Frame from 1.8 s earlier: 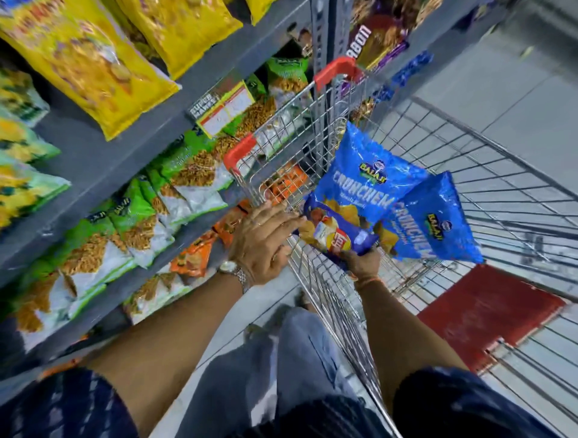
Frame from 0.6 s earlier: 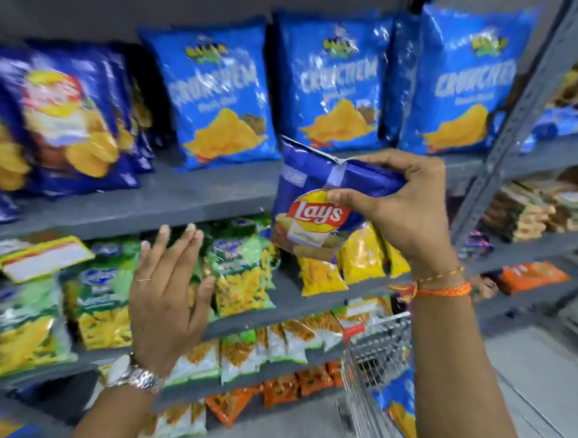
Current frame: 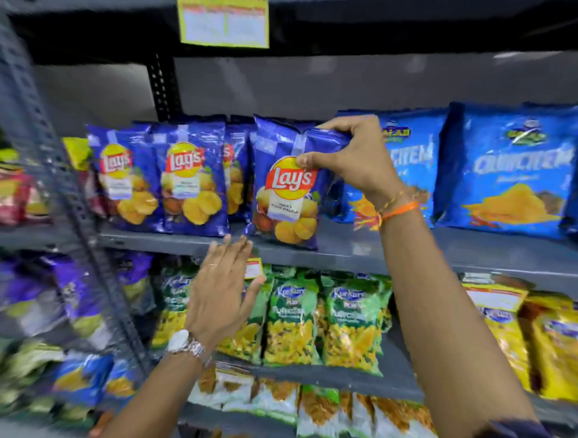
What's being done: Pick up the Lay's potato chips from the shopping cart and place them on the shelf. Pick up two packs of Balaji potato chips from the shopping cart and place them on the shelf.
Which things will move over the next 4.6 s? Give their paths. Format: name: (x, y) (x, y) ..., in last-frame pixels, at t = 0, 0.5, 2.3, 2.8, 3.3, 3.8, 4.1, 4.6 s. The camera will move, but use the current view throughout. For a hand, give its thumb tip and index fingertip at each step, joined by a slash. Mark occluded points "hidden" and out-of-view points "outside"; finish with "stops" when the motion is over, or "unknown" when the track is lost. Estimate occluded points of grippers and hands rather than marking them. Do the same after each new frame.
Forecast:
dark blue Lay's chips bag: (291, 183) (274, 186) hidden hidden hidden hidden hidden (291, 189)
blue Balaji Crunchem chips bag: hidden hidden hidden hidden outside outside outside (548, 170)
left hand: (261, 272)/(245, 245) (251, 266)/(241, 244) outside unknown
right hand: (297, 160)/(311, 141) (275, 158)/(290, 143) unknown

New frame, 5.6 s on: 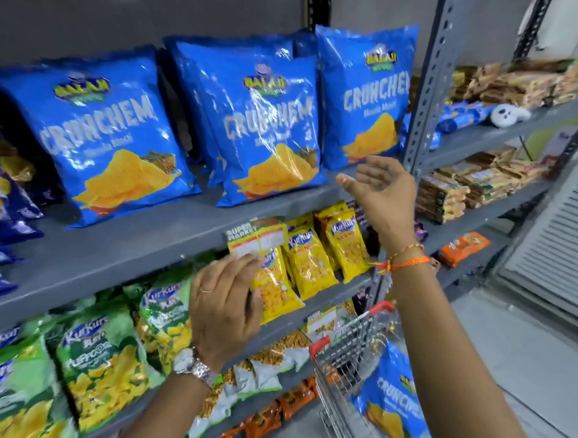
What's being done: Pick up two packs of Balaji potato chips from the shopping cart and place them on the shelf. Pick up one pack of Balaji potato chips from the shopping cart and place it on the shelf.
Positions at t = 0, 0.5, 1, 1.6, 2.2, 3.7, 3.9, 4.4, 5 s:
blue Balaji Crunchem chips bag: (394, 397) (394, 397) (404, 397) (404, 392) (394, 305) (103, 157) stops
left hand: (255, 282)/(257, 254) (351, 406)/(351, 382) (362, 421)/(367, 407) (363, 424)/(364, 413) (300, 342)/(288, 304) (99, 286)/(67, 272) (139, 284)/(120, 261) (162, 269)/(146, 252) (165, 273)/(144, 251)
right hand: (340, 176)/(364, 162) (402, 394)/(416, 400) (409, 424)/(424, 419) (410, 415)/(421, 407) (410, 329)/(421, 310) (118, 162)/(160, 128) (210, 139)/(247, 104) (274, 145)/(293, 122) (272, 146)/(302, 94)

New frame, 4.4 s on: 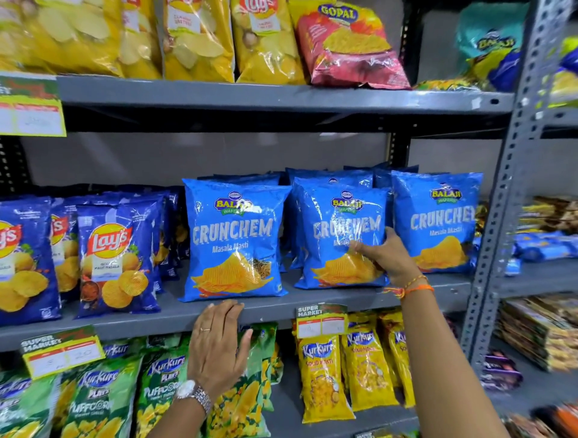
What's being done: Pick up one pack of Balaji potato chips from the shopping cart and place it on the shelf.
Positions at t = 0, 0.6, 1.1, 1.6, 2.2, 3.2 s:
left hand: (248, 322)/(238, 307) (247, 327)/(237, 306) (221, 332)/(214, 304) (214, 333)/(216, 305) (213, 337)/(214, 306) (9, 349)/(22, 321)
right hand: (349, 246)/(367, 231) (347, 247)/(377, 213) (272, 242)/(310, 213) (245, 254)/(281, 204) (246, 253)/(284, 206) (102, 279)/(150, 247)

